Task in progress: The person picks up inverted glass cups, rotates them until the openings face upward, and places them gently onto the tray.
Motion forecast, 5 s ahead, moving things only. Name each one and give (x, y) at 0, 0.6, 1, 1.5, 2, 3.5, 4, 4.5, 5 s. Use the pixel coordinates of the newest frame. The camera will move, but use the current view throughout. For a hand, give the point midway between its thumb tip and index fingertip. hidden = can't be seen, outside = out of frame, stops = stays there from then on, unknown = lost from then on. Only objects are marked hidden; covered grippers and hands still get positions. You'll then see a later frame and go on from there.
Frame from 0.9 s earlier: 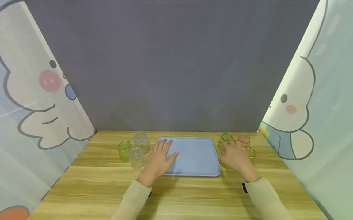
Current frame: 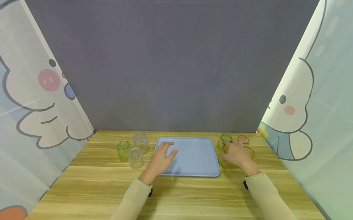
yellow glass cup: (227, 157) (226, 157) (225, 154) (223, 151) (222, 148) (206, 149) (203, 147) (198, 149) (194, 152)
right hand: (225, 150) (229, 150) (229, 149) (229, 146) (229, 144) (217, 146) (213, 145) (208, 148) (204, 150)

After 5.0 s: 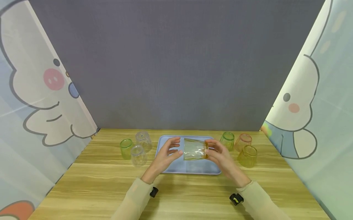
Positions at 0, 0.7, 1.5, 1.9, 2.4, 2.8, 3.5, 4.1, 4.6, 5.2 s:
yellow glass cup: (195, 149) (190, 151) (189, 151) (188, 152) (188, 153) (187, 152) (185, 150) (182, 147) (179, 147) (174, 144)
left hand: (181, 146) (180, 147) (180, 148) (179, 149) (178, 150) (178, 150) (176, 148) (174, 145) (172, 144) (169, 143)
right hand: (206, 148) (201, 149) (199, 149) (198, 150) (197, 151) (198, 151) (204, 152) (212, 152) (217, 151) (221, 149)

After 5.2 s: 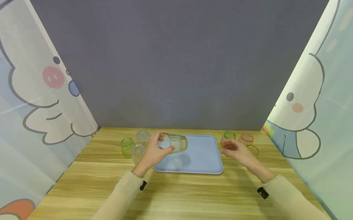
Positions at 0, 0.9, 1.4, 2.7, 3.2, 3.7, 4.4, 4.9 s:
yellow glass cup: (175, 143) (175, 142) (174, 139) (169, 139) (168, 139) (168, 140) (167, 138) (167, 137)
right hand: (222, 149) (228, 150) (232, 149) (243, 146) (247, 150) stops

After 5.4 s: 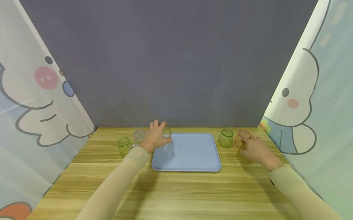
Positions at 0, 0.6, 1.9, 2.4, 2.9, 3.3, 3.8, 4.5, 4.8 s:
yellow glass cup: (246, 154) (246, 154) (246, 154) (246, 154) (246, 154) (246, 154) (243, 153) (234, 148) (230, 147)
right hand: (245, 148) (245, 149) (245, 149) (244, 149) (244, 150) (244, 151) (242, 150) (236, 145) (234, 145)

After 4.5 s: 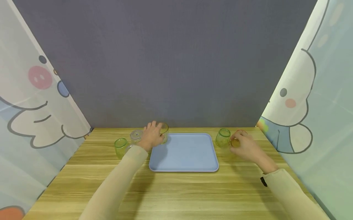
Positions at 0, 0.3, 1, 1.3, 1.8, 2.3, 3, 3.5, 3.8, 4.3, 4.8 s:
yellow glass cup: (231, 149) (228, 147) (222, 145) (221, 145) (215, 146) (212, 147) (209, 148) (206, 147) (205, 147) (202, 147) (199, 148)
left hand: (162, 131) (161, 131) (166, 134) (168, 135) (169, 140) (170, 142) (171, 144) (171, 143) (171, 143) (172, 144) (174, 144)
right hand: (233, 146) (231, 145) (226, 143) (225, 143) (222, 143) (219, 145) (218, 146) (215, 145) (214, 145) (211, 146) (208, 146)

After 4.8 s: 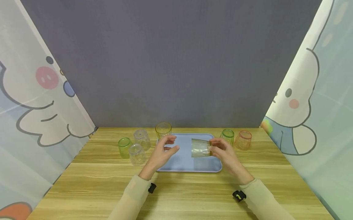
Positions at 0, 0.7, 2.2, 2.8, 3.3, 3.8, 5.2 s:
yellow glass cup: (202, 148) (196, 150) (189, 150) (188, 150) (187, 151) (187, 152) (177, 150)
right hand: (211, 146) (205, 148) (197, 149) (197, 148) (195, 149) (195, 151) (202, 150)

